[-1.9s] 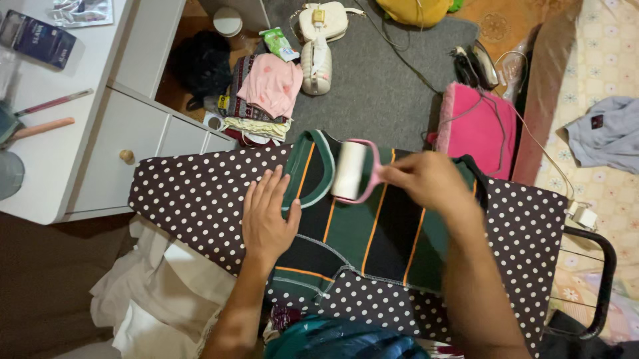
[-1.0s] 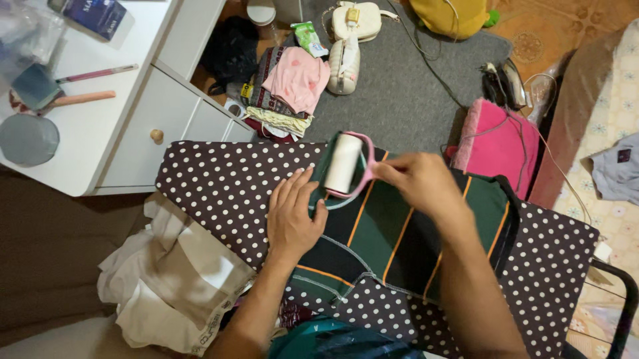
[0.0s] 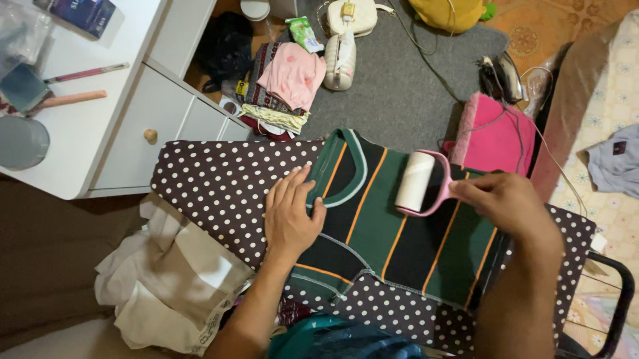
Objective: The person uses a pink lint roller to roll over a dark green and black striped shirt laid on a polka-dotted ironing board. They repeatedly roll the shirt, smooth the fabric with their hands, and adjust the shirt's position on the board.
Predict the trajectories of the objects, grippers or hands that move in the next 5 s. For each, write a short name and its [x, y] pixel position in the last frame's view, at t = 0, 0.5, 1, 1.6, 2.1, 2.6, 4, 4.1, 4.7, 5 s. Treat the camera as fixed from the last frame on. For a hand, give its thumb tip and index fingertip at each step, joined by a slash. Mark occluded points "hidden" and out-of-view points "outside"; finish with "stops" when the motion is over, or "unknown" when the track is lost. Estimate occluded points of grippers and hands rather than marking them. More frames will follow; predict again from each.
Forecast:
pink lint roller: [423, 183] [433, 189] [429, 194] [462, 203] [493, 215] [510, 224] [548, 256] [548, 259] [571, 271] [571, 271]
left hand: [317, 198]/[311, 184] [318, 199]/[312, 183] [400, 204]/[405, 185] [422, 213]/[417, 178] [423, 214]/[415, 179] [421, 214]/[415, 179] [500, 287]/[507, 246] [516, 301]/[524, 256] [489, 279]/[494, 236] [405, 215]/[397, 177]
right hand: [458, 187]/[459, 185] [468, 194]/[469, 194] [464, 201]/[464, 199] [499, 213]/[496, 210] [532, 227]/[528, 226] [553, 236]/[550, 235] [531, 283]/[516, 279] [529, 284]/[516, 279] [548, 296]/[583, 289] [464, 248]/[501, 228]

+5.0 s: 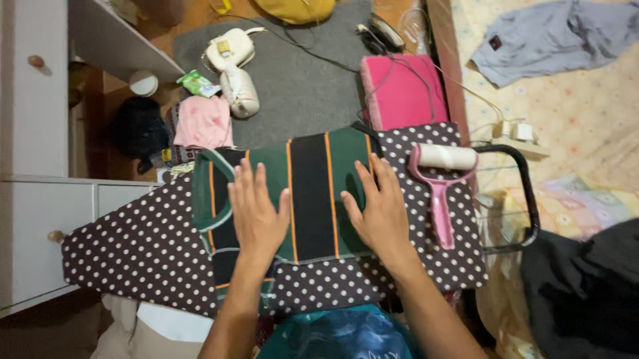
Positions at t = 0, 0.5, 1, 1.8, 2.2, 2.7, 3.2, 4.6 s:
green and black striped shirt: [298, 203] [286, 203] [287, 203] [299, 241] [303, 244] [293, 236] [294, 234] [294, 230]
left hand: [287, 192]/[257, 164] [252, 193]/[221, 169] [248, 204]/[219, 181] [257, 256]/[226, 232] [288, 248]/[267, 222] [356, 200]/[359, 183] [357, 198]/[361, 175] [358, 197]/[361, 174]
right hand: [344, 194]/[360, 162] [333, 177]/[355, 145] [334, 187]/[358, 153] [346, 235]/[370, 200] [368, 218]/[381, 195] [373, 174]/[375, 164] [367, 174]/[374, 156] [388, 171]/[386, 167]

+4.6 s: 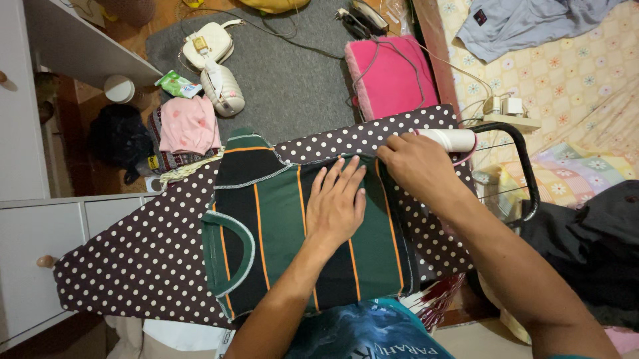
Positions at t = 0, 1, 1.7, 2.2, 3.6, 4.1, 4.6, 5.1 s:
green and black striped shirt: [299, 229] [298, 231] [312, 237] [311, 238] [311, 261] [312, 253] [306, 252] [311, 249]
left hand: [361, 191]/[363, 167] [361, 190]/[340, 158] [277, 211]/[253, 186] [268, 226]/[236, 202] [221, 219]/[217, 208] [240, 203]/[227, 197] [221, 184]/[217, 164] [245, 168]/[245, 166]
right hand: [389, 162]/[387, 157] [373, 176]/[382, 150] [332, 204]/[345, 167] [333, 211]/[349, 172] [273, 197]/[272, 169] [255, 164]/[272, 164] [254, 163]/[263, 162] [267, 168]/[278, 158]

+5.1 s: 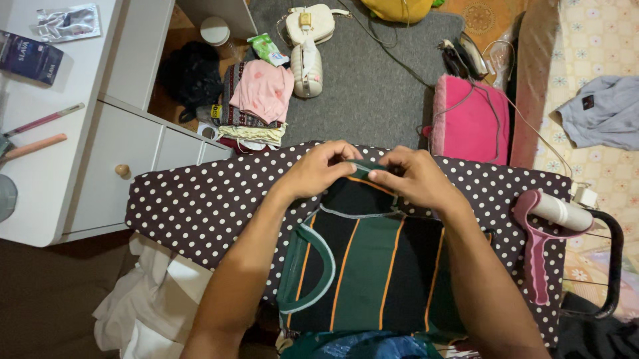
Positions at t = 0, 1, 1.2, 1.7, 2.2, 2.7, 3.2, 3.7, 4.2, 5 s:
pink lint roller: [552, 220] [552, 220] [552, 220] [552, 220] [552, 220] [552, 220] [549, 216] [536, 213] [500, 269] [486, 257]
left hand: [353, 168]/[351, 166] [324, 185]/[315, 182] [320, 208]/[313, 208] [316, 217]/[304, 216] [313, 218]/[304, 208] [473, 265]/[466, 223] [523, 271]/[523, 232] [514, 271]/[518, 232] [422, 257]/[428, 228] [352, 247]/[334, 211]
right hand: [374, 176]/[383, 170] [367, 176]/[369, 171] [340, 191]/[336, 176] [331, 201]/[339, 165] [354, 191]/[355, 165] [512, 257]/[552, 240] [533, 257]/[546, 247] [544, 264]/[554, 250] [536, 287]/[557, 269] [526, 281]/[520, 256]

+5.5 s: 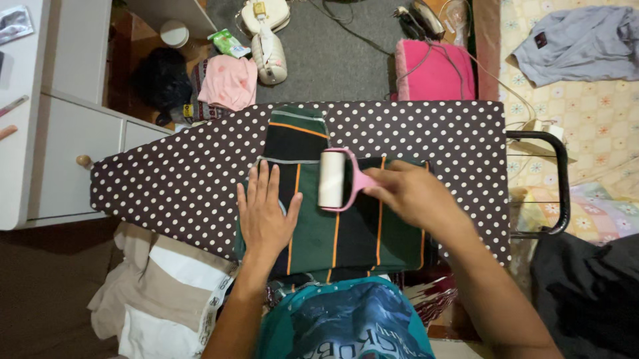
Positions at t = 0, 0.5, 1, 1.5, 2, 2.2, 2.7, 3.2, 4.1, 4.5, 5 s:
pink lint roller: [339, 179] [331, 176] [345, 177] [287, 176] [255, 176] [307, 177] [287, 178] [375, 178] [356, 180] [437, 186] [422, 184]
left hand: [298, 196]/[273, 166] [257, 193]/[237, 167] [233, 189]/[218, 168] [230, 190]/[215, 170] [229, 190]/[215, 170] [230, 190]/[216, 169] [241, 188]/[232, 168] [308, 187]/[299, 158] stops
right hand: [370, 191]/[367, 173] [358, 188]/[355, 171] [370, 189]/[375, 170] [315, 187]/[314, 171] [284, 187]/[285, 169] [334, 185]/[336, 171] [316, 187]/[312, 172] [408, 182]/[410, 171] [386, 185]/[390, 176] [470, 192]/[477, 186] [454, 190]/[458, 184]

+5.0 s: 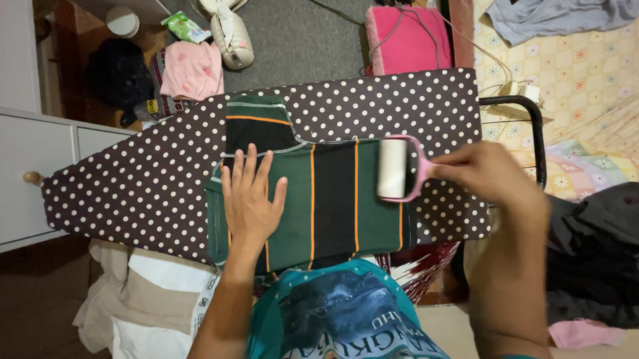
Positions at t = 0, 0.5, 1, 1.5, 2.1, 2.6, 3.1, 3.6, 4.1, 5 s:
pink lint roller: [400, 169] [307, 170] [330, 169] [299, 169] [265, 167] [226, 168] [272, 134] [279, 131] [236, 133] [281, 129]
left hand: [282, 180]/[268, 152] [274, 183]/[257, 155] [219, 187]/[197, 164] [208, 185]/[197, 167] [201, 185]/[195, 171] [195, 182]/[193, 169] [208, 182]/[192, 169] stops
right hand: [433, 172]/[437, 165] [338, 171]/[342, 161] [361, 171]/[367, 163] [324, 171]/[329, 161] [290, 168]/[296, 158] [253, 172]/[261, 161] [292, 136]/[302, 126] [299, 127]/[308, 118] [259, 130]/[269, 123] [301, 124]/[310, 119]

